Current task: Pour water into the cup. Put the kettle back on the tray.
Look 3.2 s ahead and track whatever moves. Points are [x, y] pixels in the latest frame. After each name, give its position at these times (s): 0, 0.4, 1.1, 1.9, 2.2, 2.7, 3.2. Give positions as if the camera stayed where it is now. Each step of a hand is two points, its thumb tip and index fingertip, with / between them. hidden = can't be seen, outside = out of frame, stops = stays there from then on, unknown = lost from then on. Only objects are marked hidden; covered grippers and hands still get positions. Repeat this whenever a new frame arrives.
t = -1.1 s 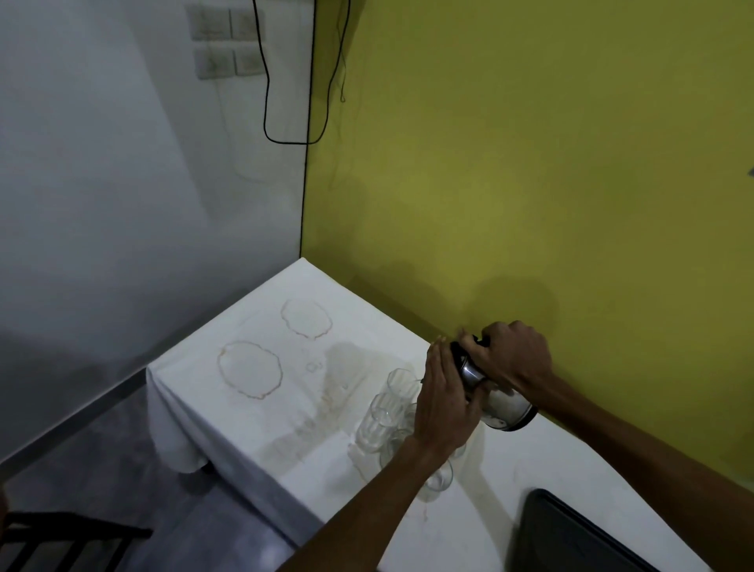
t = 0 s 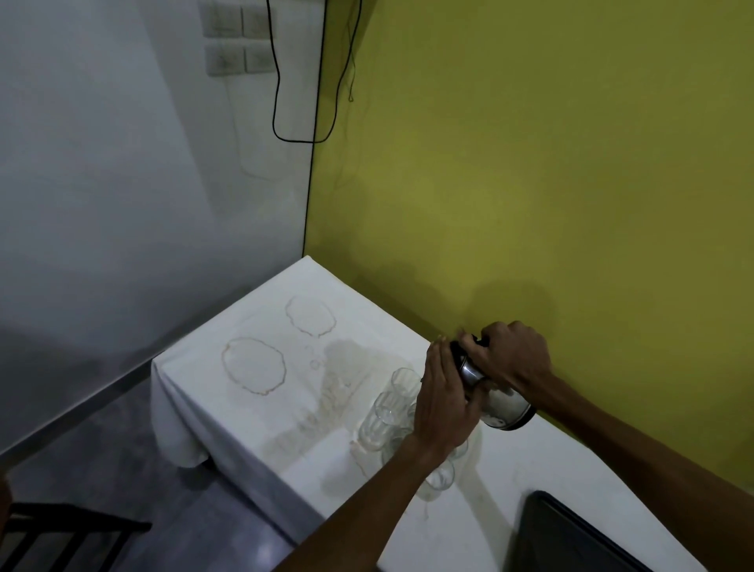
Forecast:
steel kettle with black handle: [492, 392] [494, 393] [499, 402] [568, 510] outside outside outside
left hand: [491, 375]/[448, 339] [492, 376]/[450, 342] [500, 383]/[464, 345] [614, 509]/[609, 461] outside outside outside
right hand: [465, 333]/[502, 358] [466, 336]/[502, 361] [492, 342]/[524, 377] [654, 512]/[588, 503] outside outside outside

